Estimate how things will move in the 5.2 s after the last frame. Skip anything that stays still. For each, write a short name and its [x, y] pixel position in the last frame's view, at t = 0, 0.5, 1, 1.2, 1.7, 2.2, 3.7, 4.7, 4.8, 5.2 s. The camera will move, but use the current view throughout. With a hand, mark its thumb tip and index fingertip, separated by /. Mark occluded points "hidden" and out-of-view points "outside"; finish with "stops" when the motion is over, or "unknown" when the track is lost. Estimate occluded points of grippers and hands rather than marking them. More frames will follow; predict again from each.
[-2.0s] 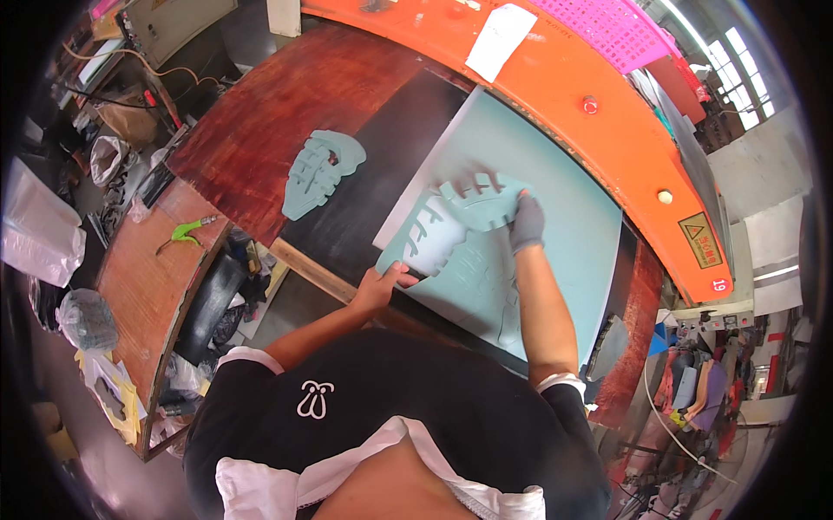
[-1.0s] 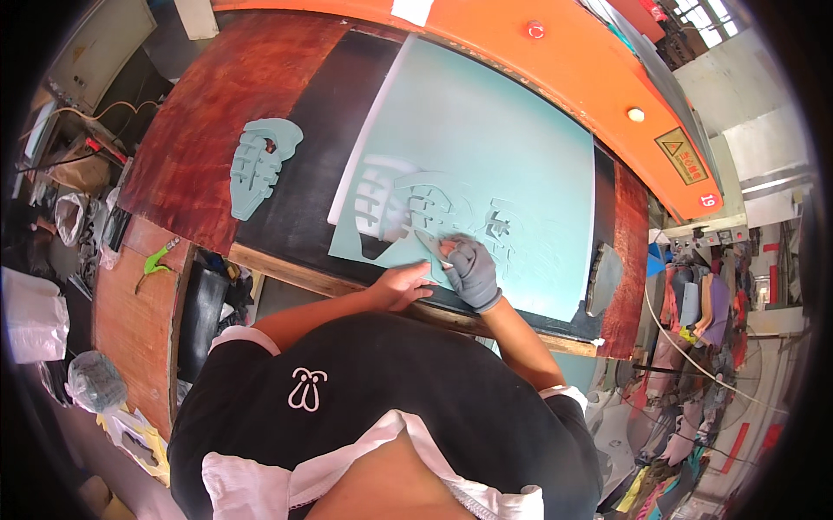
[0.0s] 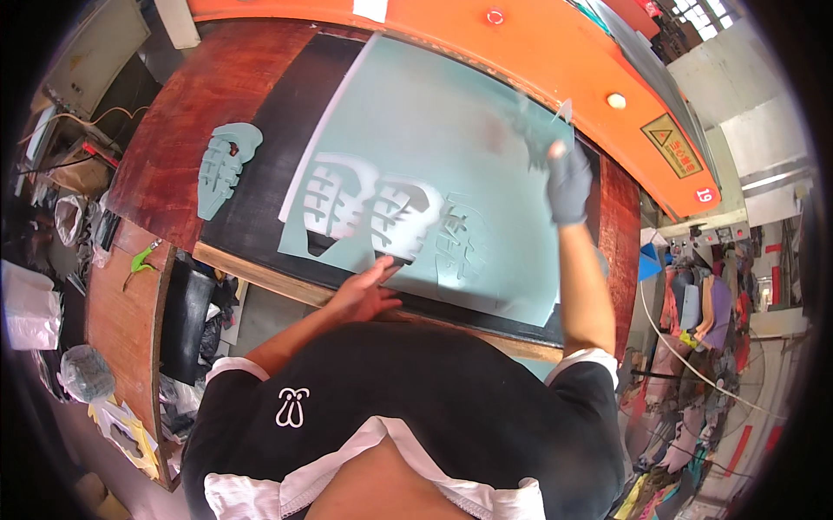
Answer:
teal cut-out shoe upper pieces: [547, 130] [458, 261] [548, 143] [553, 136] [529, 174] [548, 131] [524, 286] [649, 140] [652, 142] [576, 255]
left hand: [379, 262]/[396, 261] [436, 268]/[451, 268] [413, 267]/[431, 275] [413, 267]/[428, 276] [477, 268]/[474, 242] [473, 237]/[473, 215] [503, 292]/[510, 286] [490, 279]/[489, 242] [492, 278]/[489, 242] [535, 263]/[533, 203]
right hand: [548, 150]/[549, 143] [463, 285]/[467, 261] [586, 137]/[571, 141] [587, 129]/[572, 136] [559, 155]/[544, 162] [579, 122]/[566, 129] [523, 294]/[527, 277] [674, 143]/[660, 141] [682, 145]/[669, 143] [618, 219]/[594, 211]

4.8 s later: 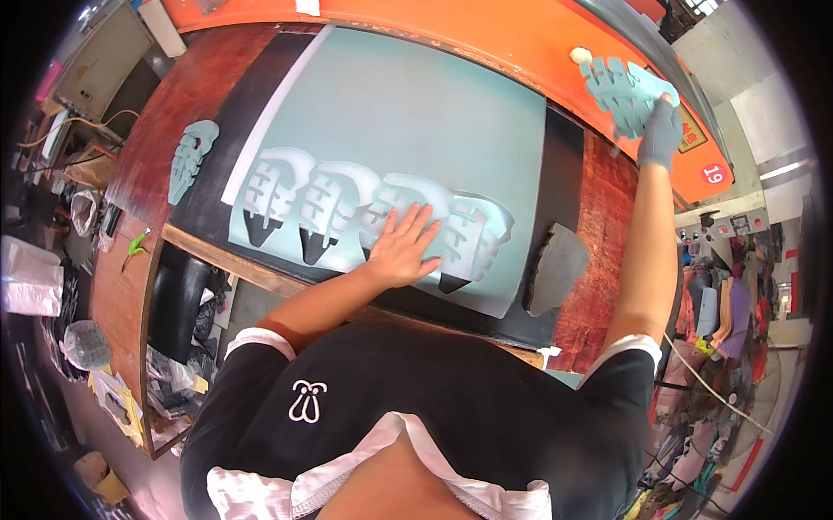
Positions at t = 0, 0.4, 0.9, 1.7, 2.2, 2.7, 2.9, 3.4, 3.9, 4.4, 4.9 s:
teal cut-out shoe upper pieces: [625, 95] [488, 223] [292, 214] [179, 156] [190, 158] [202, 161] [190, 159] stops
large teal material sheet: [401, 159] [401, 159] [401, 159] [401, 159] [401, 159] [401, 159] [407, 161] [386, 163] [375, 196] [378, 184] [378, 182]
left hand: [437, 262]/[435, 222] [450, 236]/[426, 162] [309, 215]/[308, 195] [180, 223]/[182, 218] [187, 164]/[180, 149] [191, 139]/[191, 124] [215, 174]/[216, 163] [226, 215]/[233, 198] [216, 236]/[210, 221] [253, 173]/[246, 175] [256, 175]/[248, 168]
right hand: [666, 96]/[652, 99] [556, 176]/[527, 171] [320, 196]/[319, 171] [194, 192]/[186, 183] [266, 187]/[273, 167] [442, 278]/[461, 270] [513, 283]/[536, 288] [538, 297]/[535, 299] [517, 339]/[530, 334] [520, 256]/[524, 260] [518, 252]/[526, 259]

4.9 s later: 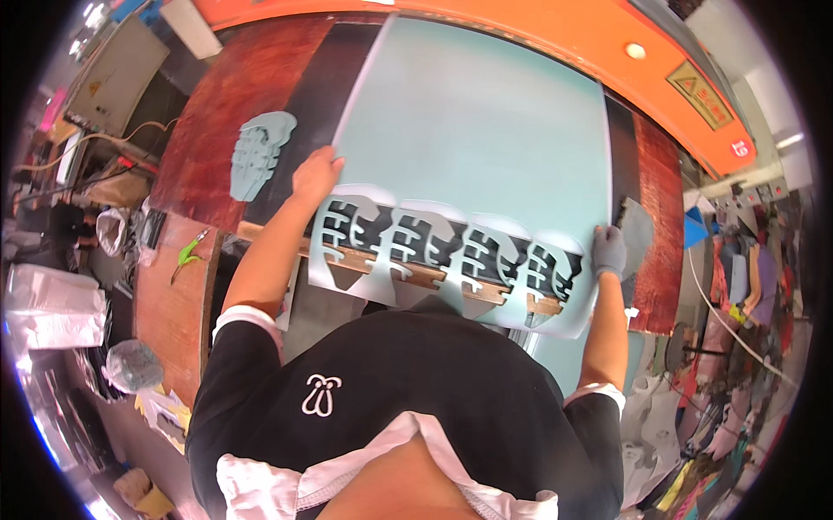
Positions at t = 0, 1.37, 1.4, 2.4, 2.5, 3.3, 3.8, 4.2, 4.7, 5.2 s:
large teal material sheet: [475, 166] [454, 150] stops
grey metal cutting die: [635, 235] [490, 162] [470, 155] [394, 135] [394, 134] [394, 135] [392, 132] [392, 132] [392, 132] [412, 39]
red wooden sliding board with black mat: [416, 149] [416, 149] [416, 149] [416, 149] [416, 149] [416, 149] [416, 149] [380, 110] [410, 82] [399, 83]
left hand: [339, 165]/[327, 159] [342, 207]/[340, 189] [343, 208]/[341, 190] [373, 108]/[375, 93] [373, 106]/[377, 91] [366, 101]/[373, 92] [323, 180]/[325, 159] [324, 180]/[316, 183] [354, 95]/[339, 107] [353, 109]/[336, 119]
right hand: [597, 227]/[603, 233] [495, 169]/[512, 147] [469, 161]/[488, 138] [390, 200]/[410, 155] [389, 198]/[409, 154] [387, 197]/[405, 156] [497, 220]/[523, 204] [544, 232]/[555, 229] [532, 120]/[545, 112] [405, 89]/[433, 61]

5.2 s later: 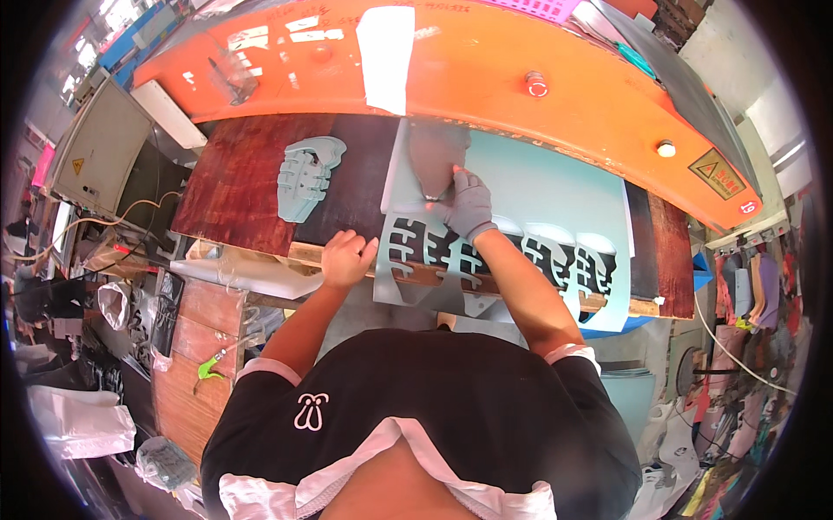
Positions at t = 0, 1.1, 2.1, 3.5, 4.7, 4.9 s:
grey metal cutting die: [437, 156] [448, 156] [448, 156] [448, 156] [503, 175] [504, 179]
red wooden sliding board with black mat: [423, 208] [409, 232] [476, 186] [452, 107] [445, 97] [445, 97]
left hand: [375, 242]/[358, 253] [364, 299]/[350, 312] [374, 145]/[364, 154] [392, 137]/[380, 145] [418, 134]/[418, 118] [416, 135]/[416, 119]
right hand: [428, 208]/[456, 168] [486, 264]/[504, 246] [649, 167]/[643, 164] [529, 116]/[545, 107] [483, 100]/[505, 93] [484, 107]/[506, 100]

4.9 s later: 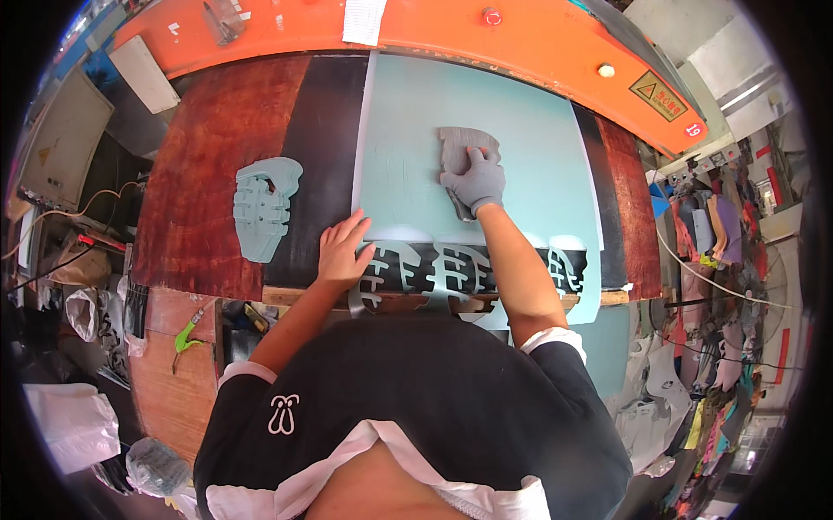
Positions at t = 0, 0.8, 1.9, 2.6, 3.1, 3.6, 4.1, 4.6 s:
grey metal cutting die: [469, 166] [468, 173] [421, 136] [421, 136] [421, 136] [421, 136] [449, 316] [504, 336]
red wooden sliding board with black mat: [397, 185] [397, 185] [450, 239] [447, 252] [449, 245] [433, 311] [435, 385] [440, 393]
left hand: [370, 249]/[366, 222] [368, 249]/[365, 222] [328, 253]/[318, 263] [313, 242]/[309, 256] [321, 238]/[313, 249] [339, 351]/[333, 361] [348, 415]/[344, 424] [349, 426]/[345, 434]
right hand: [445, 180]/[473, 154] [486, 178]/[503, 167] [558, 256]/[567, 251] [583, 248]/[585, 245] [587, 247]/[585, 250] [586, 327]/[596, 319] [424, 359]/[457, 327] [501, 371]/[510, 335]

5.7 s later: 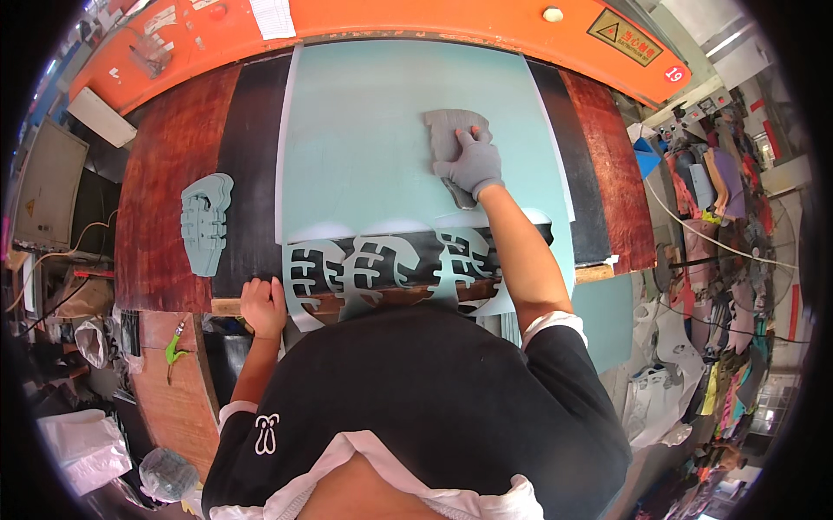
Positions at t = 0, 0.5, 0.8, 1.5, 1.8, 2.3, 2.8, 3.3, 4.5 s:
grey metal cutting die: [457, 151] [459, 151] [463, 151] [460, 151] [461, 153] [454, 143] hidden hidden [464, 231]
red wooden sliding board with black mat: [377, 175] [377, 175] [377, 175] [377, 175] [377, 175] [398, 196] [396, 224] [408, 245] [408, 316]
left hand: [275, 279]/[271, 297] [276, 282]/[272, 299] [275, 281]/[273, 298] [276, 280]/[272, 298] [275, 279]/[272, 298] [271, 270]/[267, 288] [264, 261]/[262, 274] [256, 259]/[256, 273] [308, 387]/[309, 396]
right hand: [439, 169]/[462, 133] [438, 169]/[464, 138] [440, 166]/[466, 138] [439, 168]/[465, 138] [478, 172]/[505, 151] [552, 242]/[569, 239] [590, 157]/[581, 157] [557, 218]/[559, 221] [481, 294]/[507, 256]

